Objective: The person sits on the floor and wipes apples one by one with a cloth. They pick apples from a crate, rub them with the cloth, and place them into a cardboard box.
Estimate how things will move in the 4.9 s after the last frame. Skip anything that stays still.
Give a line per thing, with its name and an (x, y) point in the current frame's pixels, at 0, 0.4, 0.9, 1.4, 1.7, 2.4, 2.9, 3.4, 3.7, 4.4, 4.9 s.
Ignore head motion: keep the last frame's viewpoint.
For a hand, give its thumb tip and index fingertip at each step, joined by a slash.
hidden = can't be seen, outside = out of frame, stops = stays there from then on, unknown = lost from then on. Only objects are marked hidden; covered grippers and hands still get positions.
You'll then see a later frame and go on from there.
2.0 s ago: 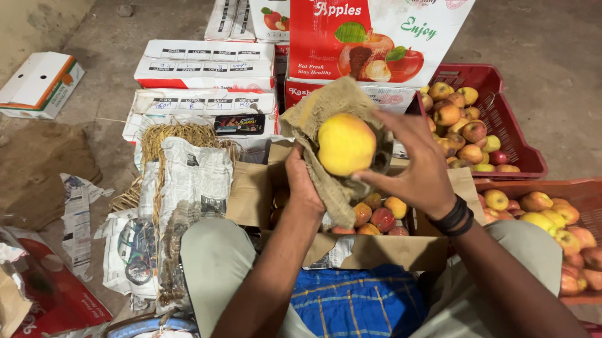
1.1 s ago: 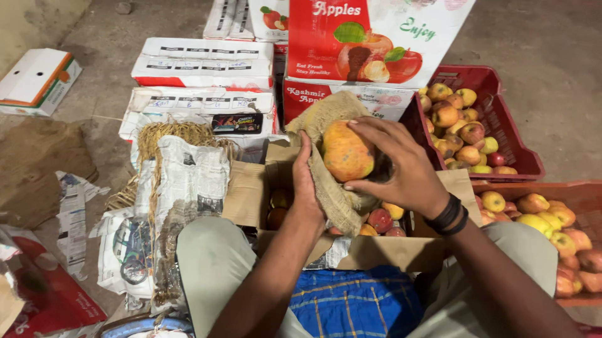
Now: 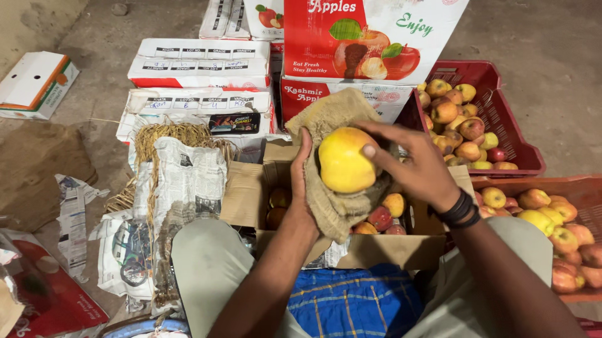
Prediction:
tan wiping cloth: (331, 183) (326, 170) (321, 157) (353, 191) (348, 189) (341, 186) (341, 187) (343, 197) (339, 184) (334, 182) (334, 187)
large yellow apple with red blush: (348, 160) (360, 155) (371, 169) (377, 145) (360, 139) (352, 139) (352, 153) (364, 168) (356, 138) (346, 129) (348, 147)
left hand: (301, 129)/(350, 132) (300, 133)/(344, 131) (285, 131)/(329, 123) (324, 137)/(361, 137) (316, 139)/(354, 140) (309, 135)/(350, 136) (303, 133)/(349, 137) (314, 139)/(358, 145) (307, 134)/(351, 130) (302, 132)/(348, 128) (300, 133)/(343, 128)
right hand: (364, 155)/(363, 119) (360, 173)/(354, 128) (360, 170)/(360, 129) (372, 136)/(387, 99) (351, 169)/(371, 108) (356, 171)/(372, 112) (366, 158)/(371, 121) (369, 178)/(359, 126) (358, 166)/(371, 106) (348, 165)/(370, 103) (357, 172)/(365, 120)

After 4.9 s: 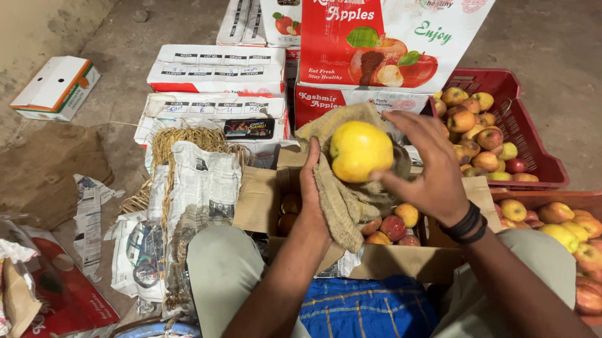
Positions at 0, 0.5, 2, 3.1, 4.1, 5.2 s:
tan wiping cloth: (345, 192) (354, 201) (354, 176) (355, 188) (356, 150) (349, 189)
large yellow apple with red blush: (361, 152) (369, 157) (388, 166) (372, 144) (361, 185) (367, 165)
left hand: (312, 137)/(356, 133) (323, 140)/(364, 140) (339, 135)/(384, 139) (330, 140)/(372, 141) (325, 139)/(363, 147) (327, 139)/(370, 142)
right hand: (370, 178)/(379, 126) (378, 158)/(380, 122) (379, 182)/(392, 129) (362, 176)/(387, 122) (370, 215)/(369, 155) (377, 199)/(384, 125)

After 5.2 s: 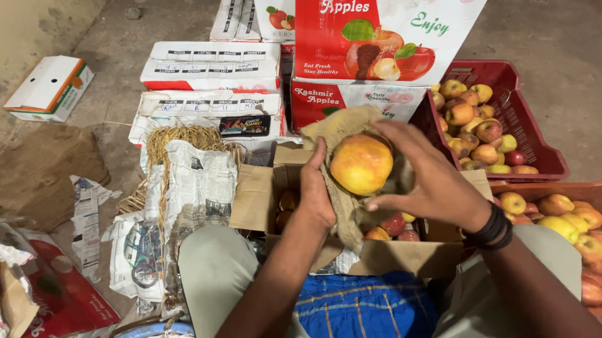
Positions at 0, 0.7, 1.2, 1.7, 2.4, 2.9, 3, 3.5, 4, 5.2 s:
tan wiping cloth: (344, 188) (340, 182) (333, 152) (339, 156) (345, 176) (326, 155) (327, 159) (259, 134) (276, 131) (299, 131)
large yellow apple with red blush: (361, 164) (365, 154) (361, 169) (370, 164) (373, 176) (387, 158) (406, 155) (553, 230) hidden hidden
left hand: (321, 138)/(365, 140) (321, 137)/(362, 137) (315, 138)/(354, 138) (324, 138)/(367, 139) (334, 146)/(376, 152) (298, 141)/(327, 131) (293, 138)/(320, 126) (213, 132)/(242, 108) (232, 129)/(258, 107) (257, 125)/(284, 108)
right hand: (370, 199)/(376, 123) (368, 192)/(379, 117) (359, 203)/(360, 137) (377, 199)/(370, 126) (377, 209)/(367, 141) (386, 191)/(408, 135) (408, 188)/(427, 130) (534, 201)/(574, 186) (309, 217)/(309, 205) (286, 214)/(286, 199)

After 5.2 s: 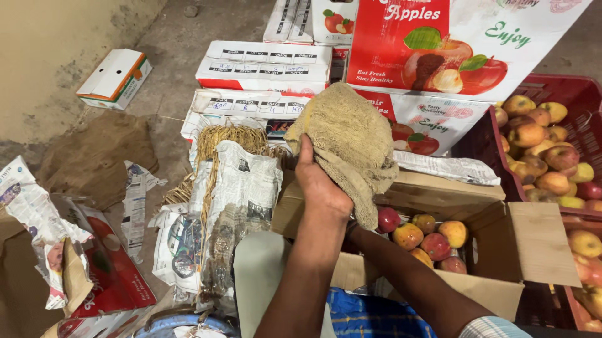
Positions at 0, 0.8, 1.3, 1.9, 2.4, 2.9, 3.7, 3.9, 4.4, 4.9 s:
tan wiping cloth: (346, 146) (335, 156) (400, 212) (392, 208) (395, 207) (394, 210) (389, 206) (388, 204) (381, 202) (385, 212)
orange-red apple: hidden (467, 169) (416, 177) (410, 179) (414, 162) (412, 174) (411, 177) (407, 179) (409, 191) (405, 193)
left hand: (303, 137)/(331, 120) (305, 136)/(332, 124) (372, 159)/(410, 158) (367, 159)/(400, 160) (370, 161)/(404, 162) (375, 158)/(406, 161) (366, 155)/(399, 160) (368, 154)/(399, 158) (372, 156)/(400, 163) (373, 153)/(405, 165)
right hand: (318, 222)/(318, 207) (486, 169)/(452, 135) (422, 221)/(430, 148) (419, 206)/(424, 141) (413, 204)/(415, 148) (418, 208)/(406, 162) (419, 215)/(425, 143) (417, 213)/(418, 151) (413, 226)/(414, 159) (412, 234)/(431, 162)

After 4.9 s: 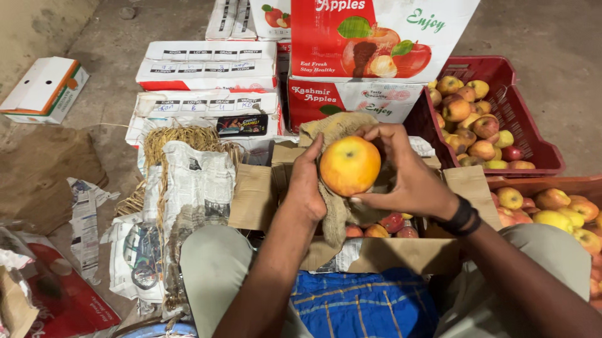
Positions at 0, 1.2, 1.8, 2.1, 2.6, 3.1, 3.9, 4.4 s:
tan wiping cloth: (337, 188) (340, 187) (344, 182) (331, 171) (340, 182) (350, 185) (348, 182) (337, 159)
orange-red apple: (350, 166) (354, 154) (361, 146) (354, 165) (355, 161) (358, 149) (362, 159) (367, 174)
right hand: (354, 199)/(364, 132) (360, 189)/(360, 132) (358, 184)/(369, 126) (357, 195)/(362, 132) (366, 200)/(361, 128) (363, 183)/(370, 112) (368, 189)/(372, 127) (361, 202)/(360, 144)

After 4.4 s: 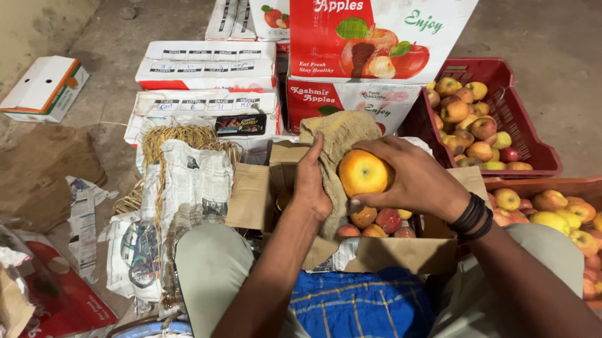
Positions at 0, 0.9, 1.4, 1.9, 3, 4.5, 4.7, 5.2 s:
tan wiping cloth: (335, 160) (337, 183) (321, 156) (354, 139) (344, 193) (347, 193) stops
orange-red apple: (364, 174) (348, 146) (345, 163) (352, 184) (353, 171) (358, 163) (359, 150) (355, 157)
left hand: (319, 133)/(347, 134) (315, 132)/(343, 131) (306, 136)/(335, 133) (324, 143)/(358, 151) (324, 139)/(355, 148) (327, 137)/(360, 144) (324, 138)/(355, 139) (323, 132)/(351, 136)
right hand: (359, 201)/(357, 143) (345, 180)/(348, 127) (337, 185)/(345, 132) (366, 217)/(360, 166) (359, 199)/(358, 139) (362, 189)/(361, 132) (364, 185)/(364, 126) (360, 189)/(359, 127)

